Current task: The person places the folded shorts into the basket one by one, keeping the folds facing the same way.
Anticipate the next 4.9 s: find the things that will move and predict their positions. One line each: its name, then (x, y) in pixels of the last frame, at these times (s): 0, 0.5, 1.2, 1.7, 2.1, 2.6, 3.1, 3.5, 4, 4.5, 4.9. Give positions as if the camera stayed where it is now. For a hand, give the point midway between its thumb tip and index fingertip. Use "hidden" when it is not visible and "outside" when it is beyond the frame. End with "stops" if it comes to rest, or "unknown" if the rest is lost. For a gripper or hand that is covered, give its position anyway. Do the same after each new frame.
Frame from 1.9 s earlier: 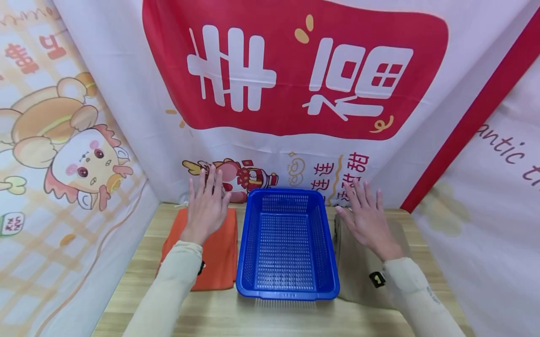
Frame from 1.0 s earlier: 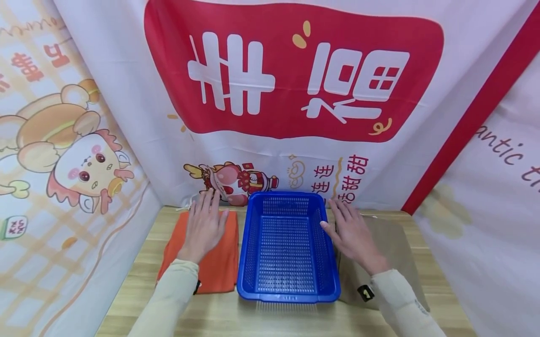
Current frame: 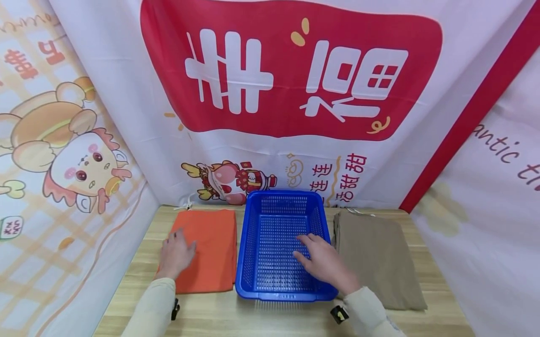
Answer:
folded orange shorts: (200, 251) (200, 251) (198, 253) (193, 264) (190, 270) (188, 270) (189, 270) (189, 274) (190, 274) (187, 269) (195, 254)
left hand: (185, 235) (176, 257) (175, 264) (169, 272) (165, 279) (164, 276) (166, 271) (170, 272) (174, 269) (175, 262) (182, 246)
right hand: (290, 245) (268, 254) (234, 259) (208, 260) (202, 266) (210, 266) (215, 263) (210, 267) (208, 264) (204, 246) (212, 233)

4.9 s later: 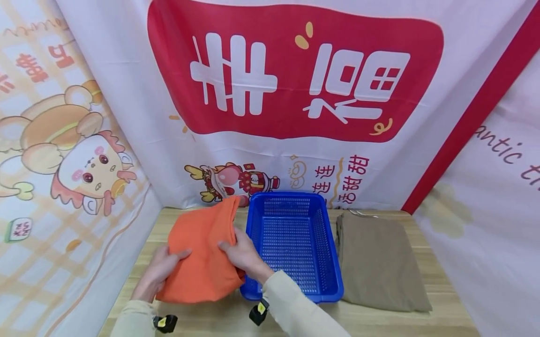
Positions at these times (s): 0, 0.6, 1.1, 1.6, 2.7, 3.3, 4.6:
folded orange shorts: (202, 254) (241, 231) (269, 221) (284, 215) (288, 237) (288, 245) (289, 251)
left hand: (186, 248) (220, 221) (247, 208) (262, 202) (264, 227) (265, 238) (266, 258)
right hand: (216, 234) (257, 214) (286, 208) (301, 205) (304, 226) (304, 235) (307, 262)

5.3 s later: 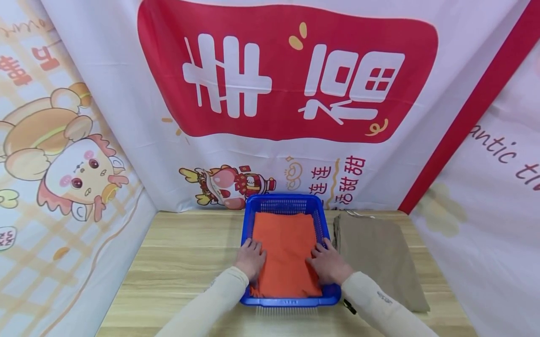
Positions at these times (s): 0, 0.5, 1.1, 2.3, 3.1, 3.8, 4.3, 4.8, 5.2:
folded khaki shorts: (378, 261) (378, 261) (378, 261) (377, 264) (391, 282) (393, 288) (393, 294) (397, 293) (401, 281)
left hand: (256, 267) (268, 258) (300, 248) (352, 251) (362, 272) unknown
right hand: (307, 271) (299, 260) (333, 243) (396, 274) (412, 298) (412, 299) (409, 291) (409, 280) (411, 265)

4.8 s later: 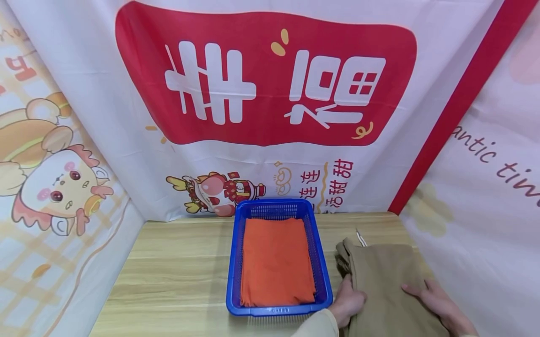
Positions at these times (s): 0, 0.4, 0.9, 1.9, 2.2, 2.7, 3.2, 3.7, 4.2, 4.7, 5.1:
folded khaki shorts: (388, 295) (391, 283) (381, 266) (314, 224) (296, 220) (280, 223) (280, 237) (278, 249) (278, 256) stops
left hand: (352, 285) (356, 269) (346, 244) (282, 211) (264, 208) (252, 213) (251, 226) (249, 240) (248, 249) (245, 251) (254, 244)
right hand: (400, 281) (401, 267) (392, 245) (328, 211) (312, 207) (299, 207) (299, 222) (299, 239) (300, 248) (301, 251) (297, 241)

